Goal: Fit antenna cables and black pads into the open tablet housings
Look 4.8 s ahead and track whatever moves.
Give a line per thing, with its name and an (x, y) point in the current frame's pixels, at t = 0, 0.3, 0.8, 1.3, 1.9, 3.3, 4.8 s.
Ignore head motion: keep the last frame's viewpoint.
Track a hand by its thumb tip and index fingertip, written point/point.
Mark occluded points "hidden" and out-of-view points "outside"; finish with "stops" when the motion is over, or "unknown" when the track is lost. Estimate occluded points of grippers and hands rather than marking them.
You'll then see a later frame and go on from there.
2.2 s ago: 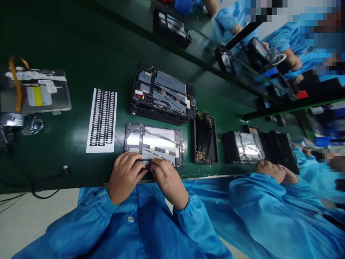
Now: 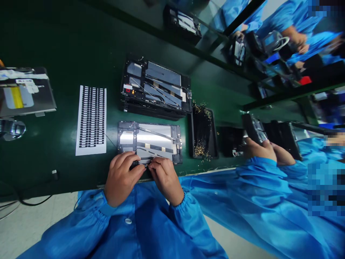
left hand: (142, 168)/(144, 169) (142, 168)/(144, 169) (139, 178)/(142, 170) (72, 161)/(76, 145) (144, 171)/(146, 164) (168, 164)/(167, 165) (166, 170)/(170, 164)
right hand: (151, 169)/(147, 166) (151, 173)/(145, 165) (142, 170)/(136, 164) (86, 150)/(92, 151) (181, 171)/(177, 170) (177, 167)/(174, 163) (174, 170)/(174, 161)

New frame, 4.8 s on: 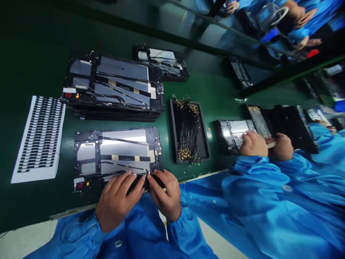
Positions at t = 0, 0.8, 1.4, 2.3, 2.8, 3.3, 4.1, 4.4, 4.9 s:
open black tablet housing: (118, 158) (117, 157) (110, 152) (107, 85) stops
open black tablet housing: (161, 63) (161, 63) (161, 63) (161, 63) outside hidden (121, 168) stops
left hand: (140, 187)/(144, 179) (95, 196)/(77, 173) (32, 225)/(34, 188) outside (52, 6)/(58, 22) unknown
right hand: (152, 185)/(147, 177) (149, 190)/(147, 178) (174, 176)/(167, 160) unknown

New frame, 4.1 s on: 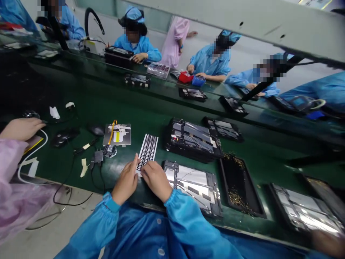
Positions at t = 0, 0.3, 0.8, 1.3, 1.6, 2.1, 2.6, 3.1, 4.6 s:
left hand: (136, 173)/(139, 154) (138, 172)/(139, 153) (174, 194)/(176, 188) (187, 203)/(185, 201) (187, 203)/(184, 202) (185, 202)/(187, 204) (185, 201)/(186, 204) (187, 202)/(188, 203) (151, 188)/(153, 184)
right hand: (144, 172)/(142, 172) (141, 168)/(138, 166) (198, 205)/(195, 204) (192, 206)/(190, 205) (190, 205)/(188, 204) (189, 205)/(186, 203) (192, 205)/(189, 202) (194, 205)/(192, 203) (188, 215)/(186, 202)

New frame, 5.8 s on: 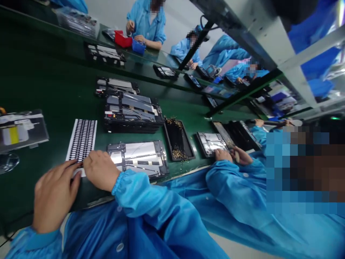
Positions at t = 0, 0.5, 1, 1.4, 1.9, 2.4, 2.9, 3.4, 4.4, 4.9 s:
open black tablet housing: (137, 160) (137, 160) (137, 160) (137, 160) (137, 160) (137, 160) (137, 160) (139, 164) (131, 110) (131, 110)
open black tablet housing: (118, 88) (118, 88) (118, 88) (118, 88) (118, 88) (118, 88) (118, 88) (118, 88) (118, 88) (43, 84)
left hand: (80, 174)/(82, 165) (154, 183)/(155, 181) (156, 178)/(156, 179) (158, 177)/(157, 179) (158, 176)/(157, 178) (158, 176)/(158, 178) (159, 176)/(157, 176) (121, 181)/(107, 165) (75, 94)/(72, 89) (7, 75)/outside
right hand: (84, 168)/(86, 166) (166, 178)/(163, 178) (161, 178)/(158, 177) (161, 177)/(159, 177) (165, 177)/(162, 175) (165, 177)/(161, 174) (165, 182)/(164, 173) (169, 172)/(168, 163) (157, 98)/(156, 98) unknown

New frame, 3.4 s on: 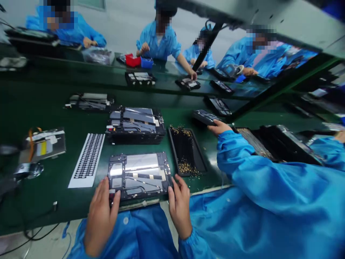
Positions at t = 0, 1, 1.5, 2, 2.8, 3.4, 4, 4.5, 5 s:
open black tablet housing: (140, 176) (133, 121) stops
open black tablet housing: (91, 102) (91, 102) (72, 109) (66, 87) (136, 175) stops
left hand: (118, 193)/(107, 176) (82, 115)/(82, 111) (48, 105)/(42, 105) (8, 81)/(2, 80) (79, 199)/(89, 182) (76, 197)/(82, 183) (78, 196)/(82, 182) (127, 197)/(126, 193) (125, 197)/(126, 196)
right hand: (172, 188)/(172, 177) (151, 111)/(153, 111) unknown

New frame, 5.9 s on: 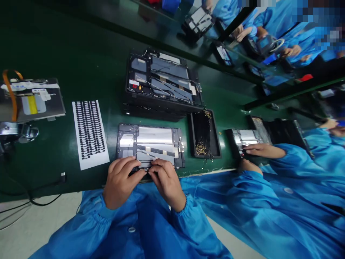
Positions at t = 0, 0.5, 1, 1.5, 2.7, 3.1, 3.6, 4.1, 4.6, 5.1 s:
left hand: (141, 172)/(145, 173) (139, 175)/(146, 173) (98, 175)/(102, 159) (74, 170)/(71, 151) (169, 168)/(169, 167) (168, 169)/(170, 168) (170, 167)/(170, 169) (170, 169)/(172, 168) (165, 174)/(171, 168) (128, 167)/(118, 150)
right hand: (151, 173)/(148, 170) (151, 178)/(146, 171) (120, 171)/(116, 164) (75, 163)/(76, 156) (174, 169)/(170, 168) (175, 169)/(170, 167) (179, 169)/(176, 167) (178, 175)/(177, 167) (175, 177)/(175, 166) (185, 166)/(180, 157)

